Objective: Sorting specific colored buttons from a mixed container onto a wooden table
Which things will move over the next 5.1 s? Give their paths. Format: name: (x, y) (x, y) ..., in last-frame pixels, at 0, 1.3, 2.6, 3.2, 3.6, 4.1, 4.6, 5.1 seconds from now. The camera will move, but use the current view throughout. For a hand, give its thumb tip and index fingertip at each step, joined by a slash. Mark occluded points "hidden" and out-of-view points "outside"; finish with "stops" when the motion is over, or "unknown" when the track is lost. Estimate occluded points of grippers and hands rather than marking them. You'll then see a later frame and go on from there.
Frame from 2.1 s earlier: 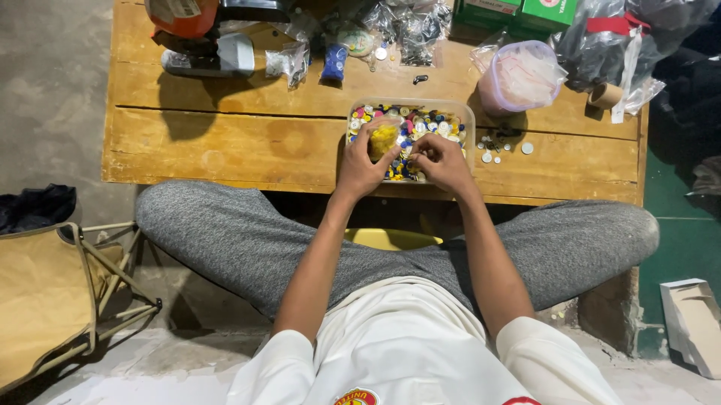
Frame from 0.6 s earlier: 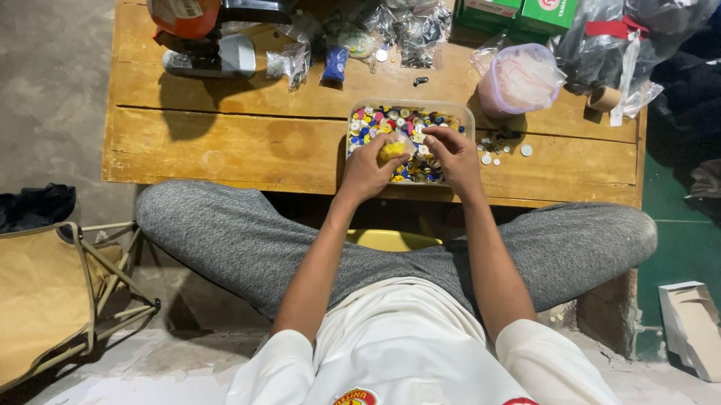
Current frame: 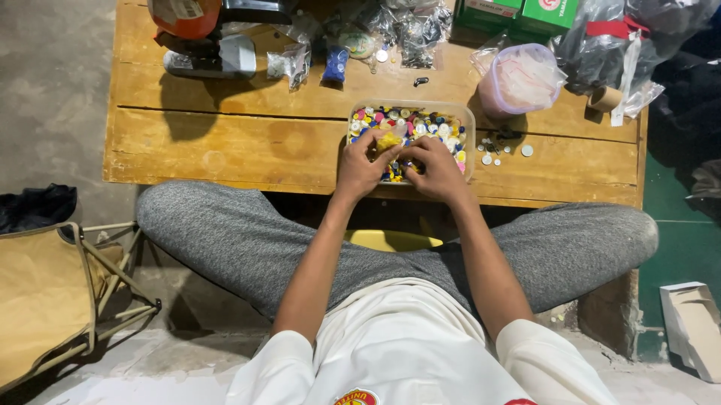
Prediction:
small clear bag of yellow buttons: (389, 139) (389, 148) (392, 146) (387, 143) (388, 143) (394, 155) (399, 146) (387, 135)
left hand: (402, 150)/(391, 137) (410, 154)/(398, 139) (406, 154)/(396, 143) (405, 145)/(397, 126) (406, 146)/(396, 128) (414, 157)/(404, 147) (408, 161)/(403, 140) (398, 145)/(389, 126)
right hand: (405, 169)/(399, 156) (408, 152)/(407, 144) (411, 172)/(405, 159) (399, 172)/(396, 164) (404, 163)/(401, 157) (416, 142)/(420, 128) (427, 142)/(420, 134) (409, 171)/(404, 161)

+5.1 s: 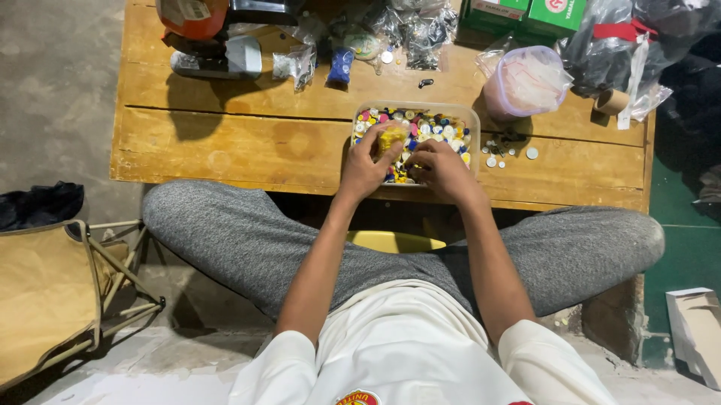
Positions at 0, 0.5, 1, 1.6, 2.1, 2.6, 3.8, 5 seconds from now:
small clear bag of yellow buttons: (391, 136) (393, 139) (392, 134) (393, 139) (397, 150) (401, 147) (401, 155) (398, 149)
left hand: (402, 147)/(393, 128) (410, 160)/(394, 126) (407, 150)/(395, 130) (403, 152)/(396, 134) (413, 163)/(401, 149) (410, 163)/(403, 148) (407, 168)/(413, 145) (409, 168)/(408, 144)
right hand: (413, 173)/(408, 162) (423, 156)/(416, 146) (427, 151)/(419, 141) (422, 155)/(418, 144) (424, 137)/(423, 125) (423, 135)/(417, 128) (415, 156)/(407, 148) (413, 151)/(407, 139)

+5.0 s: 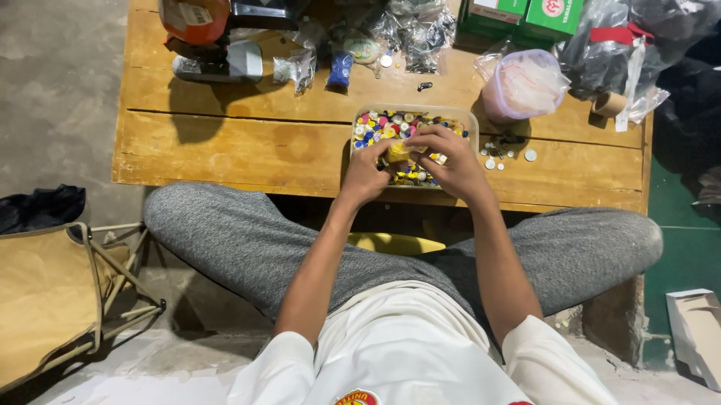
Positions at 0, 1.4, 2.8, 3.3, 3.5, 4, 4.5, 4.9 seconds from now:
small clear bag of yellow buttons: (398, 152) (396, 157) (388, 141) (387, 142) (387, 143) (391, 149) (396, 158) (391, 150)
left hand: (408, 170)/(408, 147) (402, 166)/(407, 156) (402, 147)/(392, 132) (404, 147)/(393, 129) (404, 147)/(392, 129) (409, 154)/(398, 133) (418, 162)/(411, 146) (409, 151)/(402, 144)
right hand: (412, 153)/(406, 142) (406, 157)/(400, 146) (416, 155)/(411, 144) (427, 167)/(418, 155) (410, 169)/(405, 161) (423, 157)/(417, 145) (413, 148)/(414, 135) (419, 158)/(413, 146)

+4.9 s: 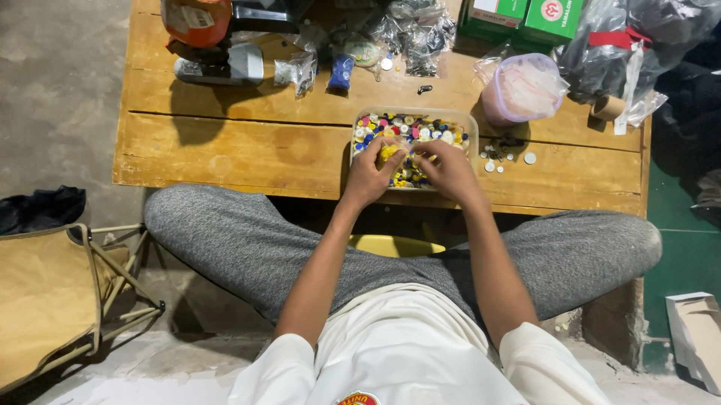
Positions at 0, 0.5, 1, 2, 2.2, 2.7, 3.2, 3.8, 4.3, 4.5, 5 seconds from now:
left hand: (408, 153)/(401, 146) (407, 153)/(396, 146) (407, 154)/(397, 147) (414, 163)/(409, 148) (408, 160)/(396, 138) (408, 158)/(396, 140) (404, 152)/(393, 134) (416, 163)/(403, 141) (415, 167)/(407, 150) (412, 161)/(405, 151) (409, 156)/(398, 148)
right hand: (419, 160)/(412, 148) (415, 161)/(411, 150) (424, 150)/(423, 139) (416, 140)/(413, 135) (429, 138)/(423, 131) (409, 172)/(405, 155) (426, 148)/(422, 138) (429, 138)/(430, 132) (418, 149)/(414, 144) (425, 145)/(423, 136) (432, 149)/(427, 136)

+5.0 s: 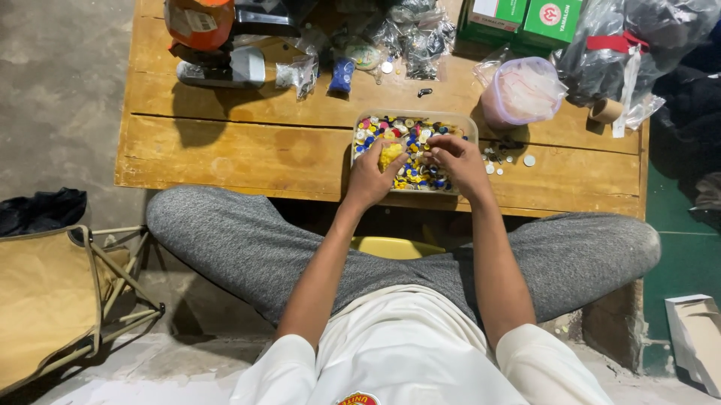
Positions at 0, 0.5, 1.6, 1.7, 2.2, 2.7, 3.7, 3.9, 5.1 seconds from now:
small clear bag of yellow buttons: (391, 152) (397, 161) (390, 150) (391, 148) (390, 151) (393, 155) (390, 160) (398, 158) (405, 157)
left hand: (410, 158)/(399, 150) (412, 174)/(404, 156) (409, 161)/(391, 139) (409, 159)/(393, 137) (406, 156)/(400, 137) (412, 160)/(402, 142) (405, 169)/(404, 153) (404, 172)/(408, 146) (412, 172)/(410, 153)
right hand: (432, 151)/(428, 139) (419, 150)/(417, 138) (415, 179)/(410, 169) (414, 177)/(410, 167) (422, 165)/(419, 155) (426, 155)/(424, 146) (402, 161)/(395, 152) (411, 156)/(404, 148) (415, 157)/(415, 144)

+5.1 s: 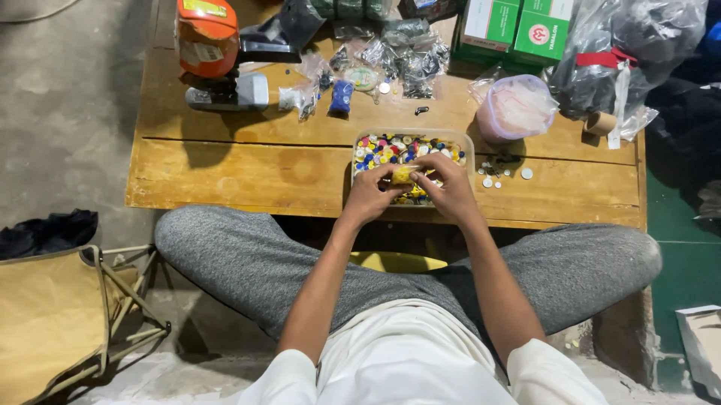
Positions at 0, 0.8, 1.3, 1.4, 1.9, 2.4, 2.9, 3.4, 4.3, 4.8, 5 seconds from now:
small clear bag of yellow buttons: (402, 174) (402, 174) (401, 173) (399, 170) (396, 171) (396, 172) (394, 169) (391, 166) stops
left hand: (410, 189)/(407, 170) (405, 189)/(407, 171) (401, 190)/(404, 167) (404, 186)/(402, 162) (407, 186)/(399, 165) (406, 186)/(400, 164) (404, 185)/(392, 162) (403, 178)/(394, 161) (403, 170)/(392, 151) stops
right hand: (412, 174)/(411, 162) (411, 175)/(412, 165) (416, 171)/(415, 161) (428, 162)/(421, 155) (407, 184)/(409, 170) (412, 184)/(409, 174) (423, 172)/(417, 163) (426, 169)/(423, 158) (415, 172)/(417, 166) (418, 172)/(416, 164) (413, 181)/(413, 171)

